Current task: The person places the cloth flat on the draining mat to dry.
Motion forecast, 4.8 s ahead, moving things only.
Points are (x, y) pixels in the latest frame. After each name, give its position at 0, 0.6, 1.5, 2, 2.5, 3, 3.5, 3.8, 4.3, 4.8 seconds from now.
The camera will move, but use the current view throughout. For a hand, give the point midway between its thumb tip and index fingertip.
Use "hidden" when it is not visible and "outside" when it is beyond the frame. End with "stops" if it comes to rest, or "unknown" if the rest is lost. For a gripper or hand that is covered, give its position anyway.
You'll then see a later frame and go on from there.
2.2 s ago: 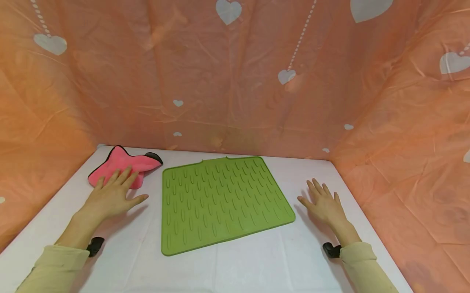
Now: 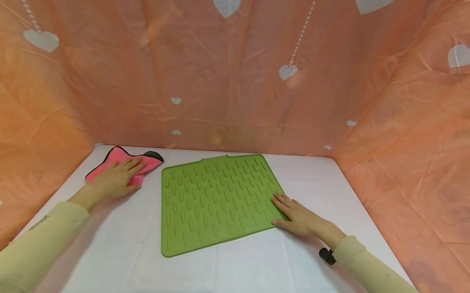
pink cloth with black trim: (123, 167) (122, 167) (134, 168) (162, 156) (212, 171) (217, 191) (216, 198) stops
left hand: (140, 175) (143, 175) (145, 156) (169, 141) (219, 163) (233, 199) (234, 218) (233, 212) (206, 176) (197, 181)

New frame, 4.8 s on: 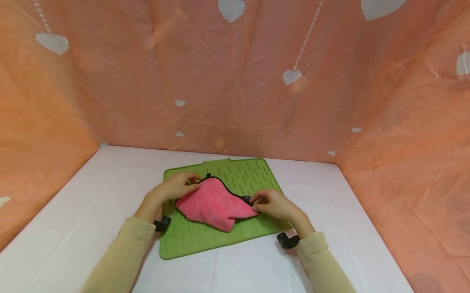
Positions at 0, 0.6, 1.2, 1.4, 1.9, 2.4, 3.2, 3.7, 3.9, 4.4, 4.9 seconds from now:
pink cloth with black trim: (214, 203) (215, 200) (218, 199) (217, 201) (217, 202) (215, 197) (209, 183) (210, 185) (211, 186) (212, 185) (215, 182)
left hand: (198, 183) (198, 178) (192, 175) (192, 176) (194, 182) (191, 176) (180, 170) (181, 174) (190, 177) (202, 200) (203, 185)
right hand: (249, 207) (250, 192) (254, 187) (256, 186) (251, 209) (252, 193) (241, 177) (244, 180) (242, 188) (235, 194) (240, 182)

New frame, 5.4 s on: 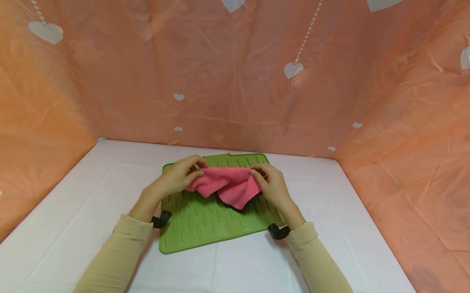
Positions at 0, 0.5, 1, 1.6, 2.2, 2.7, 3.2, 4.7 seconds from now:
pink cloth with black trim: (223, 184) (223, 190) (222, 190) (221, 190) (224, 185) (224, 187) (224, 192) (223, 196)
left hand: (203, 172) (202, 182) (205, 192) (205, 204) (201, 189) (203, 185) (204, 190) (200, 204)
right hand: (247, 171) (245, 184) (234, 200) (233, 215) (241, 192) (251, 185) (250, 191) (251, 205)

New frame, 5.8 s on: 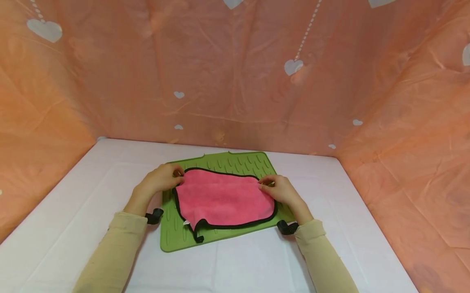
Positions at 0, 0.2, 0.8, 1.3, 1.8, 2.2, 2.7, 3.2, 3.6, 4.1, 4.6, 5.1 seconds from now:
pink cloth with black trim: (223, 199) (224, 199) (222, 196) (221, 194) (222, 196) (221, 196) (221, 195) (223, 188) stops
left hand: (182, 177) (183, 179) (180, 170) (172, 170) (173, 170) (173, 170) (173, 169) (178, 167) (179, 170) (179, 173) (181, 172) (186, 177)
right hand: (256, 185) (256, 186) (259, 179) (255, 193) (253, 173) (247, 171) (248, 167) (249, 148) (247, 157) (250, 157) (253, 158) (268, 176)

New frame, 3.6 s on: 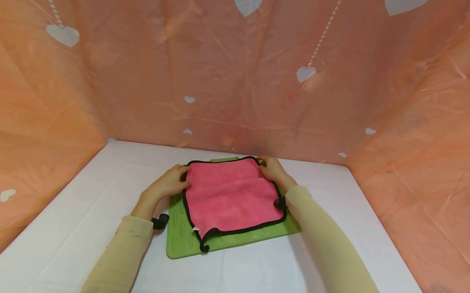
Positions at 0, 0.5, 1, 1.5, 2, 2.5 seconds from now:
left hand: (188, 175) (187, 177) (189, 176) (195, 182) (206, 220) (207, 234)
right hand: (256, 162) (259, 163) (262, 164) (277, 183) (276, 200) (275, 201)

